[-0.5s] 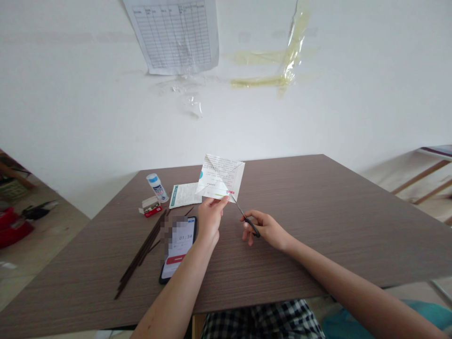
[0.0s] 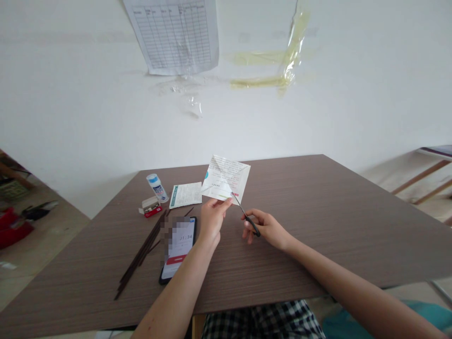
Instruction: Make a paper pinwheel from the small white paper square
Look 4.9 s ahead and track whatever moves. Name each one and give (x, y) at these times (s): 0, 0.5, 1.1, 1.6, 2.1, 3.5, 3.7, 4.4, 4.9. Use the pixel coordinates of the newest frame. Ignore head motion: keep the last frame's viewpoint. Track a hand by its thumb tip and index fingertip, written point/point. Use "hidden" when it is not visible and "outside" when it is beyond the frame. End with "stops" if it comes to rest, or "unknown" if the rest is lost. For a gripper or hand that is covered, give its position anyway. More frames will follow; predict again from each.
creased white printed paper square: (225, 180) (225, 181) (226, 182) (225, 183) (227, 183) (228, 183) (226, 182) (237, 209) (240, 216)
black-handled scissors: (246, 216) (246, 216) (247, 215) (246, 216) (246, 215) (245, 215) (246, 218) (280, 200) (278, 204)
left hand: (237, 195)/(231, 202) (238, 196)/(231, 201) (236, 195)/(227, 200) (231, 192)/(221, 203) (232, 194)/(222, 206) (234, 194)/(223, 207) (231, 193)/(222, 207) (230, 218)/(230, 210) (228, 222)/(229, 204)
right hand: (239, 223)/(241, 222) (240, 223)/(241, 222) (240, 222)/(241, 221) (239, 224)/(241, 222) (240, 222)/(241, 221) (240, 222)/(240, 220) (239, 225)/(241, 222) (284, 204)/(280, 204) (283, 207)/(278, 208)

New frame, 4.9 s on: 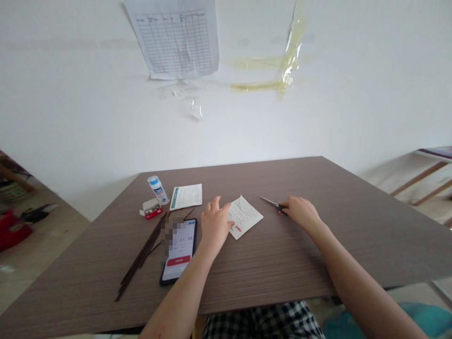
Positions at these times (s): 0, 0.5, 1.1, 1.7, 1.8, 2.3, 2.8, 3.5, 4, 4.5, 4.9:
creased white printed paper square: (241, 217) (241, 219) (238, 220) (238, 219) (239, 218) (239, 219) (239, 220) (239, 222) stops
glue bottle with blue tip: (158, 190) (158, 190) (158, 190) (158, 190) (158, 190) (158, 190) (160, 191) (214, 195) (215, 199) stops
clear plastic glue cap: (153, 180) (153, 180) (153, 180) (153, 180) (153, 180) (153, 179) (153, 179) (211, 181) (213, 186) stops
left hand: (229, 223)/(230, 205) (238, 233)/(243, 226) (236, 234)/(239, 222) (236, 234)/(239, 221) (238, 236)/(238, 221) (162, 180)/(160, 172) (157, 181)/(158, 177) (211, 183)/(216, 178) (215, 192)/(218, 185) (213, 193)/(220, 187) (210, 193)/(218, 191)
right hand: (283, 208)/(279, 209) (288, 214)/(283, 215) (245, 234)/(233, 222) (247, 233)/(240, 215) (248, 234)/(240, 215) (247, 234)/(241, 215) (248, 233)/(241, 215) (248, 238)/(242, 219) (248, 233)/(243, 221) (223, 211)/(219, 199) (211, 208)/(210, 203)

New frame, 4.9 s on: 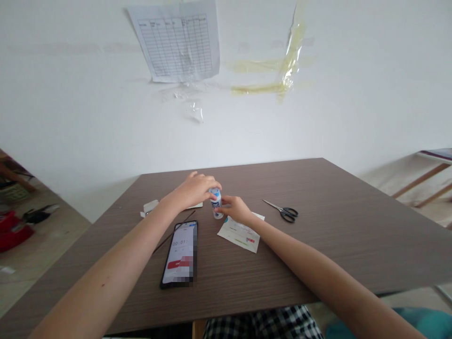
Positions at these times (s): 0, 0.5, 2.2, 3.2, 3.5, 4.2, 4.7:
glue bottle with blue tip: (217, 203) (216, 209) hidden (253, 198) (259, 192) (263, 199) (256, 201)
clear plastic glue cap: (215, 192) hidden (208, 187) (216, 205) stops
left hand: (212, 195)/(220, 193) (218, 190)/(213, 194) (212, 191)/(205, 185) (214, 208)/(216, 194) (238, 240)/(243, 232) (240, 238)/(244, 231) (250, 245)/(254, 234)

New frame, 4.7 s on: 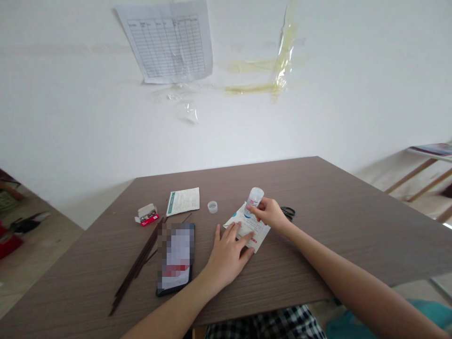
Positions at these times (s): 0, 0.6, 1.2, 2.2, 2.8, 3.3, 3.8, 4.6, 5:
glue bottle with blue tip: (253, 202) (251, 208) (253, 209) (256, 206) (257, 205) (269, 192) (278, 184) (261, 211) (253, 221)
left hand: (248, 247)/(253, 235) (248, 245)/(256, 236) (243, 241)/(247, 229) (242, 242)/(245, 228) (242, 242)/(244, 228) (241, 241)/(240, 227) (236, 239)/(239, 232) stops
right hand: (241, 206)/(255, 212) (245, 214)/(256, 217) (246, 215)/(257, 218) (247, 214)/(259, 218) (248, 213)/(261, 218) (257, 197)/(258, 183) (273, 181)/(265, 181) (250, 209)/(258, 218) (242, 224)/(256, 229)

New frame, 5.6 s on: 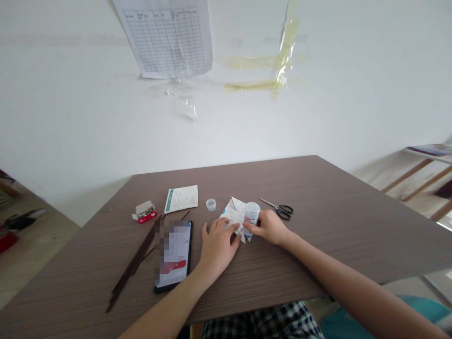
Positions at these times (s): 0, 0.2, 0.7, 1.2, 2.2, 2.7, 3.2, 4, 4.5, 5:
glue bottle with blue tip: (251, 219) (251, 220) (252, 221) (253, 221) (277, 185) stops

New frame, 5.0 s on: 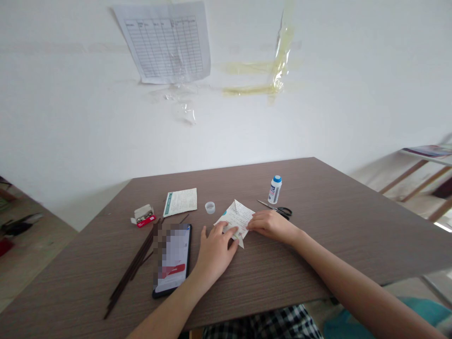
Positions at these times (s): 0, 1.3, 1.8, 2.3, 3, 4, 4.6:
right hand: (246, 228)/(248, 234) (250, 221)/(248, 223) (251, 223)/(248, 226) (251, 224)/(248, 227) (251, 223)/(247, 225) (248, 227)/(245, 229) (248, 227)/(241, 225)

